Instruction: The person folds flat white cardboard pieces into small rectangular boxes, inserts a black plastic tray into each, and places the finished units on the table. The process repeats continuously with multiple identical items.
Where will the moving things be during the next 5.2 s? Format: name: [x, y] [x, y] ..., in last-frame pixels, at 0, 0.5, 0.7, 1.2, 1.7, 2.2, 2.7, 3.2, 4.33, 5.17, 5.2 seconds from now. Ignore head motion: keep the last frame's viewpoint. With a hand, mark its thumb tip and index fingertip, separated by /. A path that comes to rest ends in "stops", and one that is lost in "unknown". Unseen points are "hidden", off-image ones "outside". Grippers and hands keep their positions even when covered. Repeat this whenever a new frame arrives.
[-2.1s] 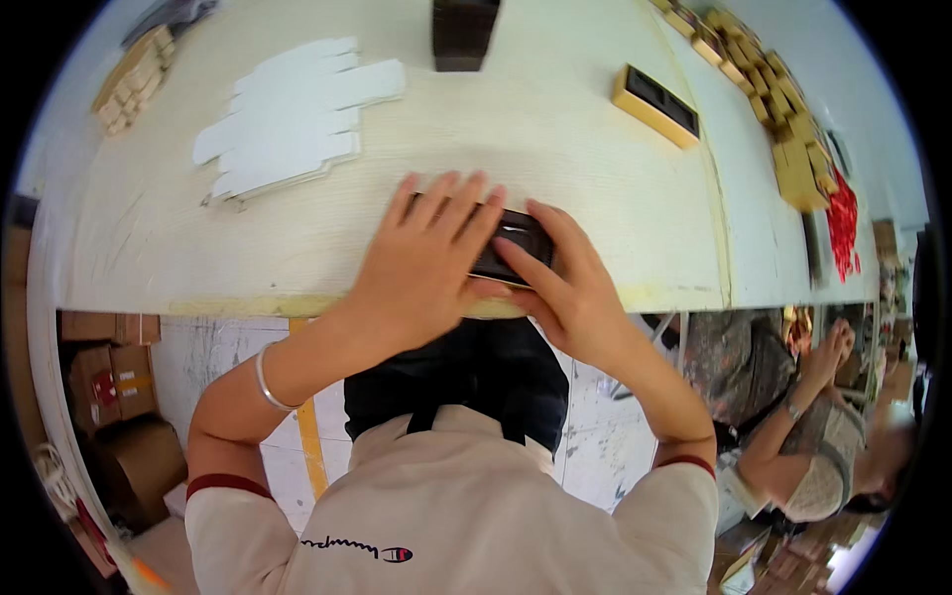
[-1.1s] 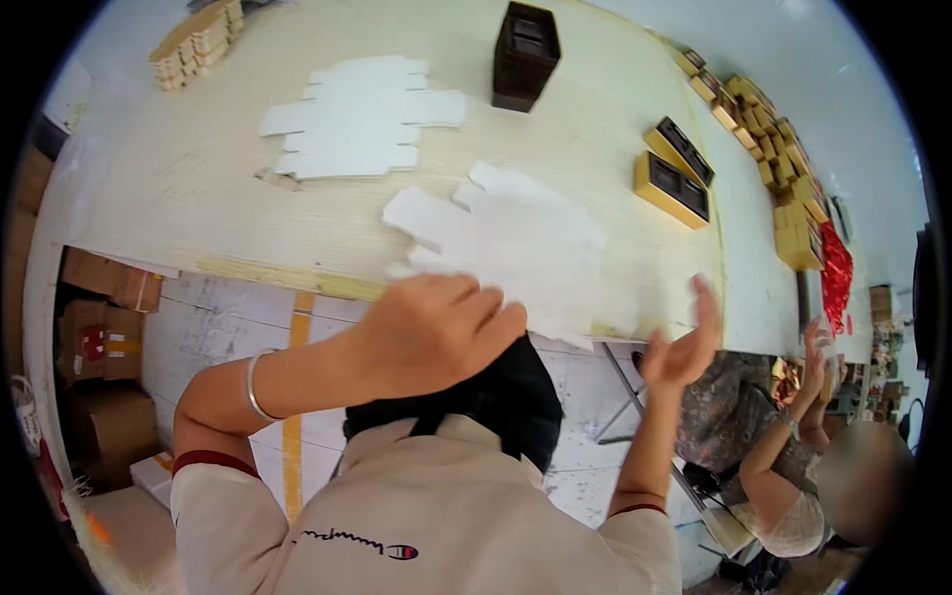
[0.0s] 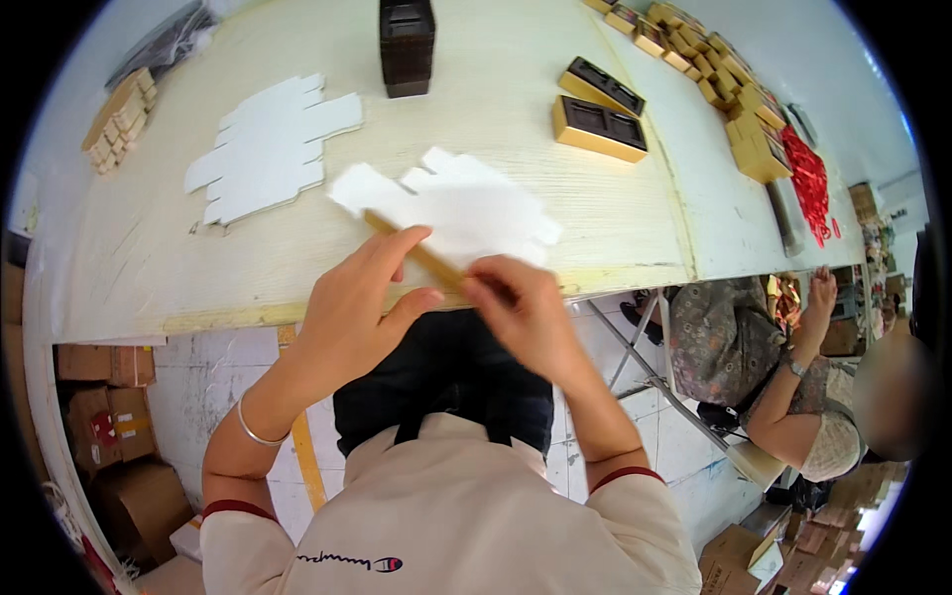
white and gold cardboard box: [454, 231] [445, 269] [439, 255] [429, 239] [435, 242] [437, 268] [445, 257] [467, 234] [453, 224] [436, 260] [436, 261]
left hand: [435, 289]/[418, 251] [416, 224]/[430, 219] [425, 224]/[432, 223] [432, 326]/[424, 287] [442, 303]/[430, 280] [398, 245]/[433, 209] [418, 304]/[418, 281] [462, 314]/[454, 285] [471, 296]/[460, 280] [415, 325]/[421, 288] [412, 325]/[418, 289]
right hand: [469, 287]/[469, 274] [500, 327]/[495, 302] [469, 263]/[477, 246] [454, 309]/[447, 288] [516, 257]/[528, 249] [516, 264]/[504, 208] [489, 327]/[463, 296] [468, 309]/[470, 287] [478, 301]/[470, 272] [511, 306]/[480, 271] [515, 306]/[481, 271]

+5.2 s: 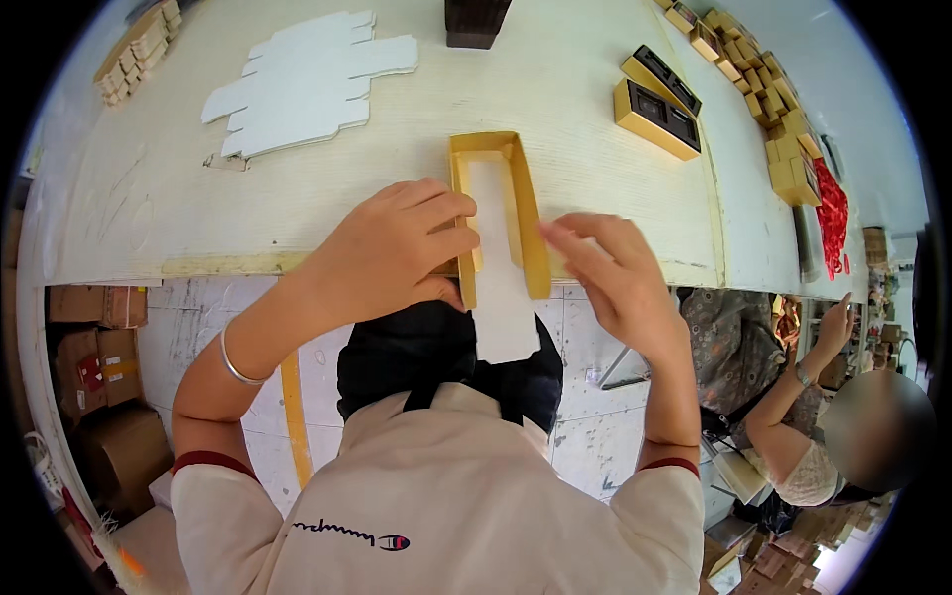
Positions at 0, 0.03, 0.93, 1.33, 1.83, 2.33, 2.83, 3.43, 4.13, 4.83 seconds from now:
white and gold cardboard box: [497, 223] [498, 224] [497, 194] [491, 181] [488, 169] [497, 161] [516, 166] [516, 151] [523, 189] [497, 205]
black plastic tray: hidden hidden hidden hidden hidden outside outside [613, 3] [540, 159] [509, 174]
left hand: [450, 289]/[466, 251] [447, 289]/[464, 251] [501, 274]/[491, 251] [488, 240]/[486, 194] [485, 241]/[484, 215] [436, 197]/[499, 121] [462, 194]/[499, 114] [463, 180]/[484, 99] [467, 191]/[509, 119] [490, 218]/[520, 140]
right hand: [557, 283]/[535, 241] [559, 283]/[535, 242] [521, 292]/[516, 264] [511, 242]/[523, 211] [498, 247]/[506, 242] [587, 126]/[560, 86] [494, 6]/[514, 5] [735, 19]/outside [619, 145]/[591, 150] [563, 200]/[550, 173]

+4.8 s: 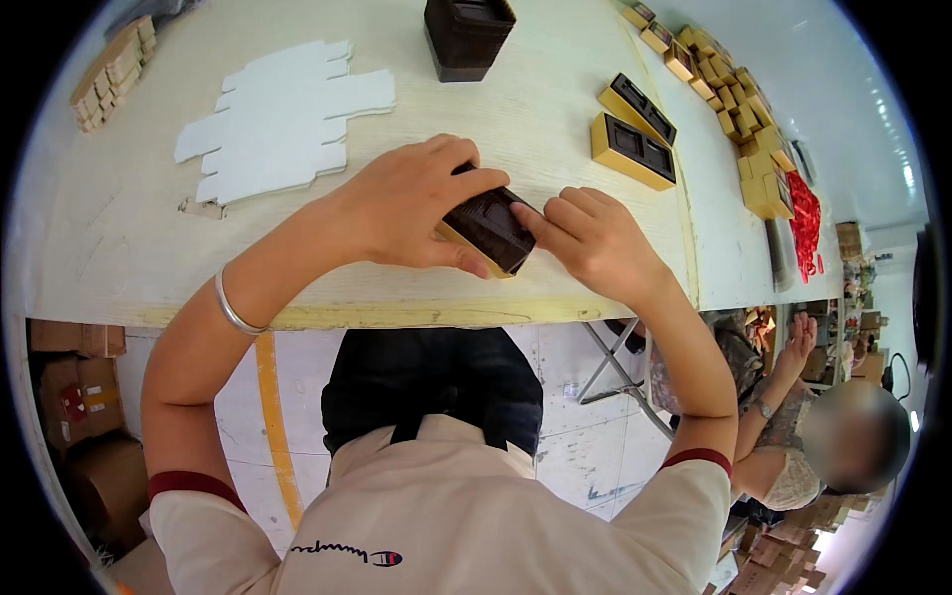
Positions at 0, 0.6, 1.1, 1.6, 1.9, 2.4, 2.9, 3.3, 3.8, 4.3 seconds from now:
white and gold cardboard box: [473, 250] [472, 245] [452, 242] [622, 144] [659, 114] stops
black plastic tray: [485, 223] [484, 217] [462, 216] [633, 128] [668, 105] stops
white and gold cardboard box: [281, 120] [281, 120] [281, 120] [281, 120] [280, 120] [269, 98] [465, 240] [467, 230] [462, 219] [449, 260]
left hand: [467, 265]/[495, 184] [456, 241]/[497, 181] [440, 270]/[486, 179] [316, 179]/[313, 104] [263, 207]/[254, 157] [219, 173]/[225, 161] [449, 303]/[445, 284] [451, 320]/[452, 299] [444, 287]/[438, 276] [403, 273]/[411, 242]
right hand: [538, 243]/[525, 218] [510, 264]/[506, 219] [469, 292]/[494, 198] [655, 185]/[672, 138] [602, 149]/[614, 111] [579, 161]/[584, 139] [510, 331]/[519, 304] [487, 311]/[485, 291] [504, 287]/[499, 283] [443, 346]/[432, 251]

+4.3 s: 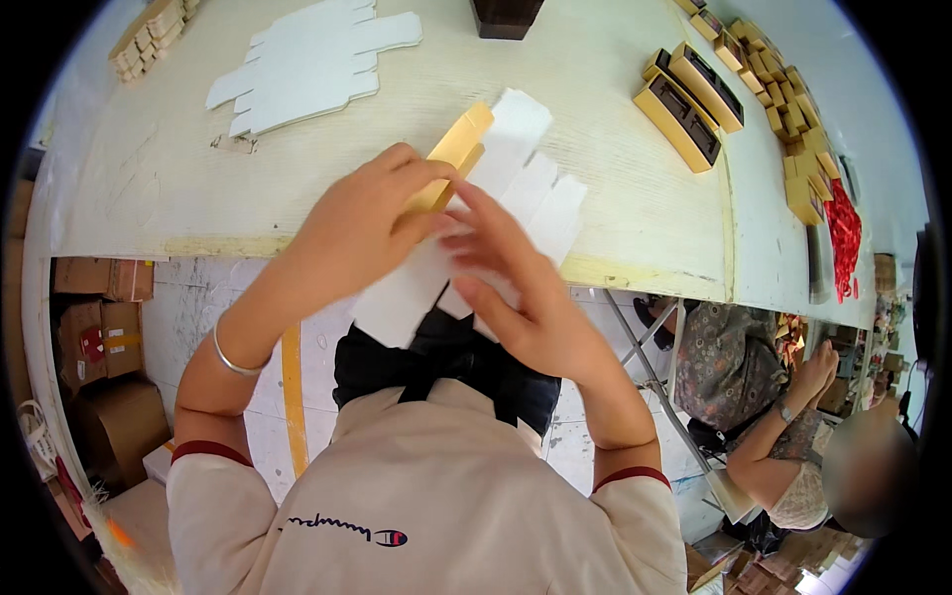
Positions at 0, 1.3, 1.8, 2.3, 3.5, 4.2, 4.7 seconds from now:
white and gold cardboard box: [476, 208] [468, 205] [484, 210] [513, 204] [501, 174] [487, 210] [482, 199]
left hand: [426, 215]/[437, 184] [436, 190]/[455, 148] [434, 218]/[475, 206] [469, 278]/[483, 238] [485, 261]/[481, 241] [453, 253]/[462, 239] [434, 298]/[448, 266]
right hand: [456, 291]/[454, 188] [529, 239]/[511, 230] [490, 288]/[499, 270] [489, 271]/[496, 266] [511, 261]/[514, 239] [510, 272]/[511, 254] [515, 278]/[519, 256]

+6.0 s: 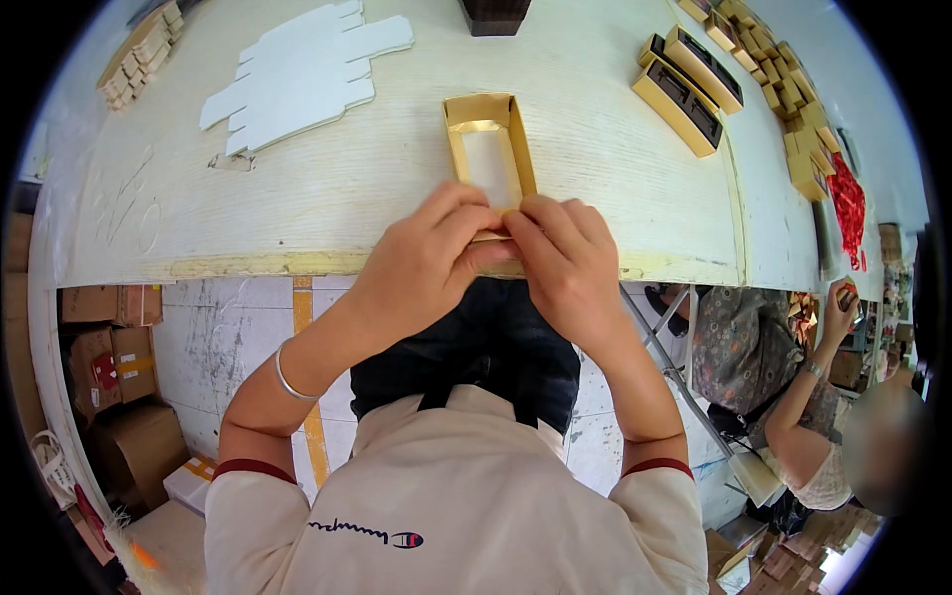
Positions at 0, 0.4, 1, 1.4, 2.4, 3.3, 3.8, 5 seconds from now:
white and gold cardboard box: [491, 167] [516, 181] [524, 187] [528, 191] [686, 92] [473, 182] [468, 202] [471, 228]
black plastic tray: hidden hidden hidden hidden outside outside [547, 200] [489, 199]
left hand: [489, 236]/[491, 223] [467, 242]/[469, 232] [469, 248]/[485, 246] [474, 251]/[484, 248] [347, 118]/[343, 66] [431, 231]/[435, 122] [452, 239]/[471, 130] [458, 250]/[501, 149]
right hand: [515, 241]/[510, 217] [565, 160]/[549, 118] [540, 145]/[540, 136] [528, 141]/[539, 139] [725, 128]/[721, 97] outside [634, 208]/[612, 226] [533, 274]/[522, 192]

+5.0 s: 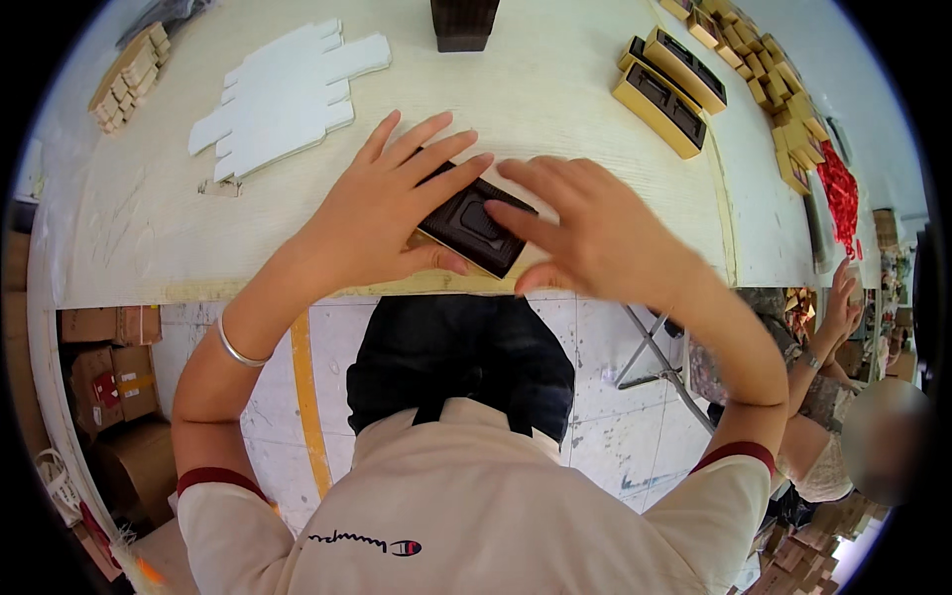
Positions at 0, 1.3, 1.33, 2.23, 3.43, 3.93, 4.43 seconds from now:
white and gold cardboard box: [455, 245] [651, 121] [653, 118] [684, 130] stops
black plastic tray: [470, 217] [662, 108] [664, 107] [695, 119] stops
white and gold cardboard box: [287, 98] [287, 85] [288, 84] [450, 206] [467, 259] [479, 242] [479, 224]
left hand: [446, 265]/[483, 165] [262, 155]/[260, 133] [264, 148]/[264, 130] [444, 285]/[438, 259] [422, 219]/[441, 190] [453, 206]/[457, 211] [460, 277]/[457, 261]
right hand: [517, 289]/[504, 207] [663, 151]/[675, 117] [667, 152]/[677, 118] [505, 308]/[496, 264] [543, 326]/[527, 270] [510, 287]/[515, 261] [515, 269]/[516, 256]

